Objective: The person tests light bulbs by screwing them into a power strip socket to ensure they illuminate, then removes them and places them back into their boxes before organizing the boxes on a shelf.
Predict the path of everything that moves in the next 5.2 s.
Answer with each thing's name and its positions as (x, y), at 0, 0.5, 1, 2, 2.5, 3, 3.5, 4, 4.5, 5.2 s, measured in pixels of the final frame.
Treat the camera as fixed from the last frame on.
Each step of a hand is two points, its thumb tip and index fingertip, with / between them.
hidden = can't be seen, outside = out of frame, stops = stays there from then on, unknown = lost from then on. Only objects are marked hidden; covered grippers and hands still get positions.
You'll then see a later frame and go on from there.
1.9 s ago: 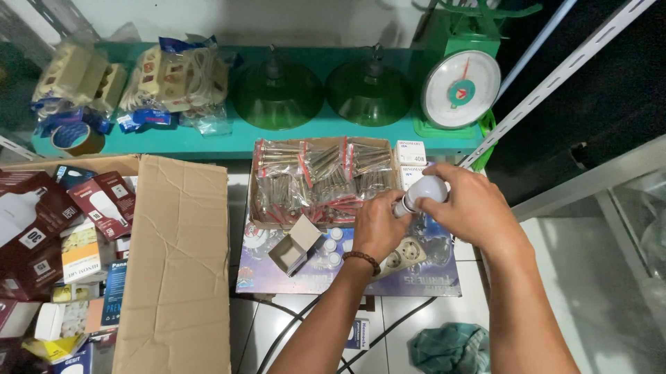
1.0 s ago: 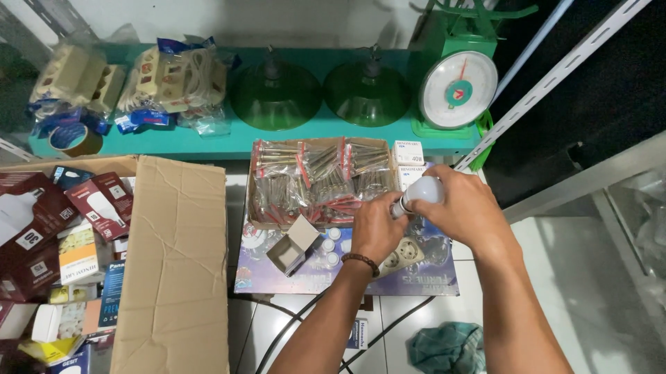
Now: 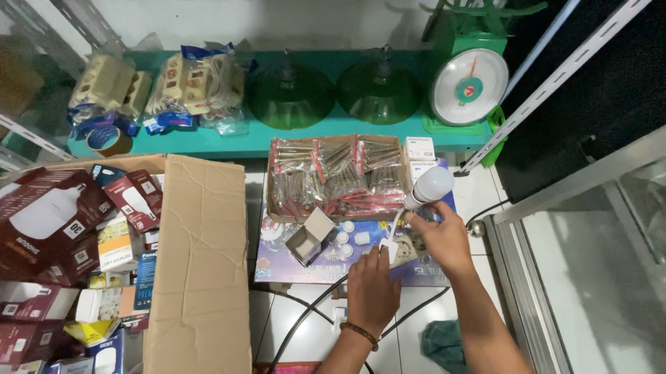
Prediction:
left hand: (400, 280)/(385, 248) (398, 280)/(386, 248) (398, 282)/(387, 247) (397, 286)/(384, 250) (400, 263)/(387, 236) (418, 210)/(413, 197) stops
right hand: (408, 215)/(418, 207) (408, 203)/(416, 198) (405, 203)/(415, 201) (408, 204)/(415, 199) (423, 197)/(460, 159) (416, 181)/(441, 163) (423, 183)/(439, 166) (420, 188)/(432, 155) (418, 184)/(442, 164) (417, 189)/(439, 165)

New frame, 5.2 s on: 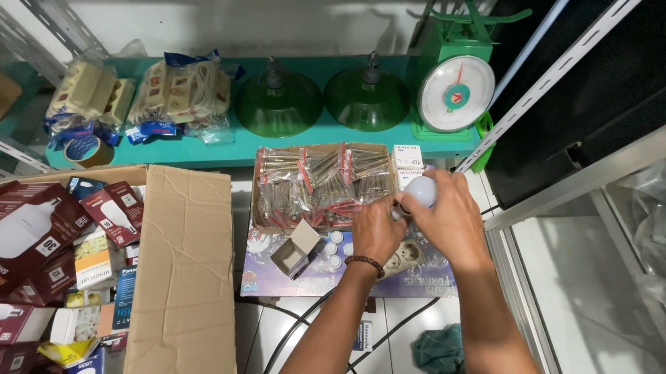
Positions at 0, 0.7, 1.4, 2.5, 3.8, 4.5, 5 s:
white LED light bulb: (419, 193) (418, 193) (401, 177) (277, 259) hidden hidden hidden
small maroon 5W bulb box: (293, 253) (293, 253) (293, 253) (273, 264) (291, 256) (284, 258) (283, 260)
left hand: (402, 221)/(400, 208) (402, 221)/(402, 206) (355, 230)/(354, 209) (270, 256)/(274, 257) (284, 264)/(280, 255) (269, 264)/(278, 256) (269, 262)/(278, 254)
right hand: (402, 201)/(424, 176) (401, 206)/(423, 175) (397, 186)/(407, 150) (285, 273)/(282, 254) (286, 272)/(309, 219) (290, 274)/(283, 260) (289, 282)/(280, 263)

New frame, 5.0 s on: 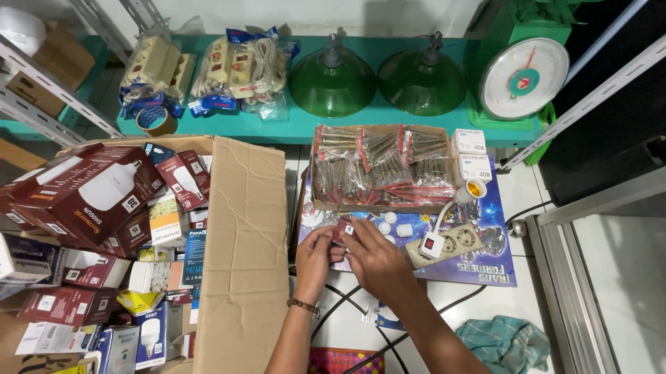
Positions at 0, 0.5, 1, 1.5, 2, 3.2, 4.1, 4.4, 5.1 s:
small maroon 5W bulb box: (343, 234) (347, 236) (351, 232) (364, 226) (417, 245) hidden hidden hidden hidden
left hand: (329, 234)/(336, 229) (321, 239)/(330, 230) (343, 252)/(331, 224) (364, 247)/(347, 212) (413, 270)/(385, 223) unknown
right hand: (350, 255)/(342, 236) (346, 257)/(352, 219) (355, 246)/(362, 211) (372, 247)/(386, 201) (439, 271)/(437, 232) unknown

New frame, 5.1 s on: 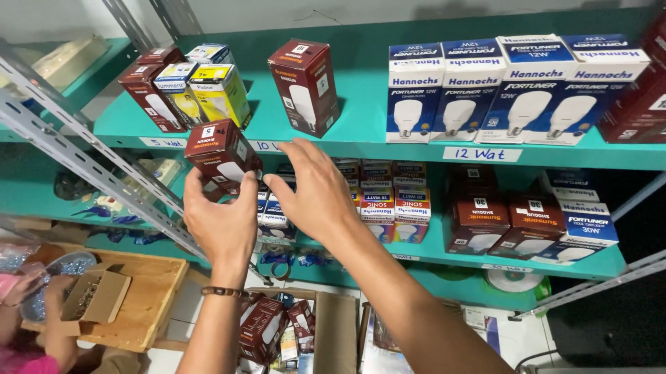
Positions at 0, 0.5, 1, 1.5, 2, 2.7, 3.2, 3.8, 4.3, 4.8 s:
small maroon 5W bulb box: (224, 158) (175, 140) (143, 131) (138, 123) (136, 116) (134, 115) (137, 111) (141, 105) (145, 99) (149, 95)
left hand: (252, 175)/(213, 164) (200, 157)/(163, 149) (167, 146)/(134, 140) (158, 138)/(129, 127) (155, 131)/(133, 119) (156, 130)/(128, 120) (158, 127)/(126, 116) (163, 121)/(121, 114) (168, 121)/(138, 95) (174, 121)/(132, 98)
right hand: (271, 179)/(280, 144) (255, 175)/(249, 136) (258, 166)/(255, 131) (254, 175)/(251, 134) stops

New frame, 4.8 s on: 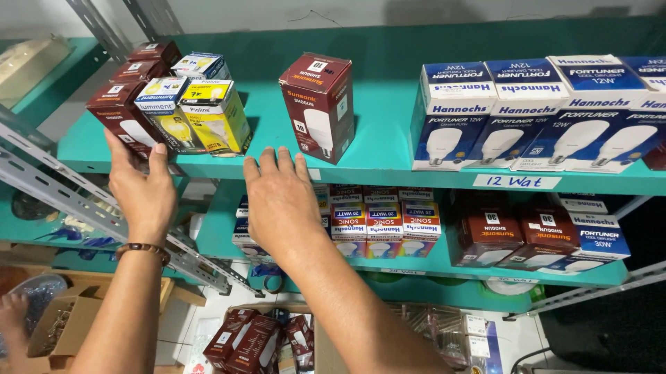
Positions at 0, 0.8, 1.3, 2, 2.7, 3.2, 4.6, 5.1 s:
maroon Sunsonic 10W bulb box: (317, 107) (317, 107) (317, 107) (321, 103) (302, 109) hidden hidden hidden
left hand: (157, 146)/(103, 122) (165, 161)/(106, 139) (200, 181)/(169, 161) (297, 175)/(301, 122) (299, 190)/(274, 147) (395, 292)/(369, 253) outside outside
right hand: (260, 204)/(250, 155) (261, 205)/(249, 155) (269, 210)/(253, 164) (343, 153)/(355, 118) (339, 167)/(343, 134) (400, 271)/(403, 239) outside outside

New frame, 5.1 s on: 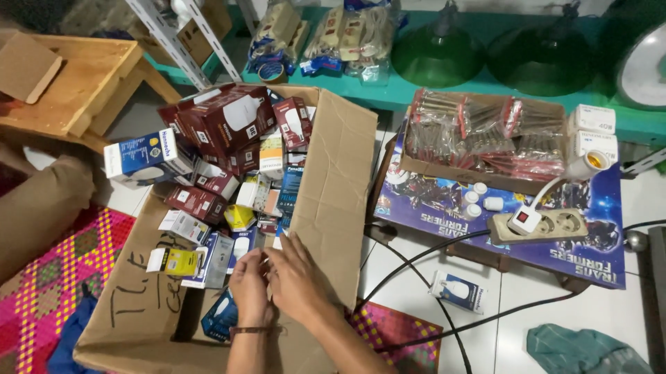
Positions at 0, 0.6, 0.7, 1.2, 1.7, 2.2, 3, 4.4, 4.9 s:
maroon Sunsonic 10W bulb box: (196, 203) (196, 200) (195, 200) (219, 218) (337, 214) (482, 207) (552, 199) (508, 209) (497, 202)
left hand: (258, 251)/(261, 249) (197, 198)/(218, 203) (199, 200)/(219, 202) (222, 231)/(225, 226) (326, 241)/(314, 232) (454, 223)/(415, 196) (548, 234)/(516, 182) (490, 237)/(490, 195) (476, 229)/(474, 187)
right hand: (273, 273)/(266, 245) (263, 280)/(266, 249) (269, 281)/(269, 255) (271, 280)/(272, 241) (350, 210)/(365, 185) (503, 210)/(504, 209) (559, 211)/(541, 189) (573, 204)/(553, 186) (558, 203)/(555, 193)

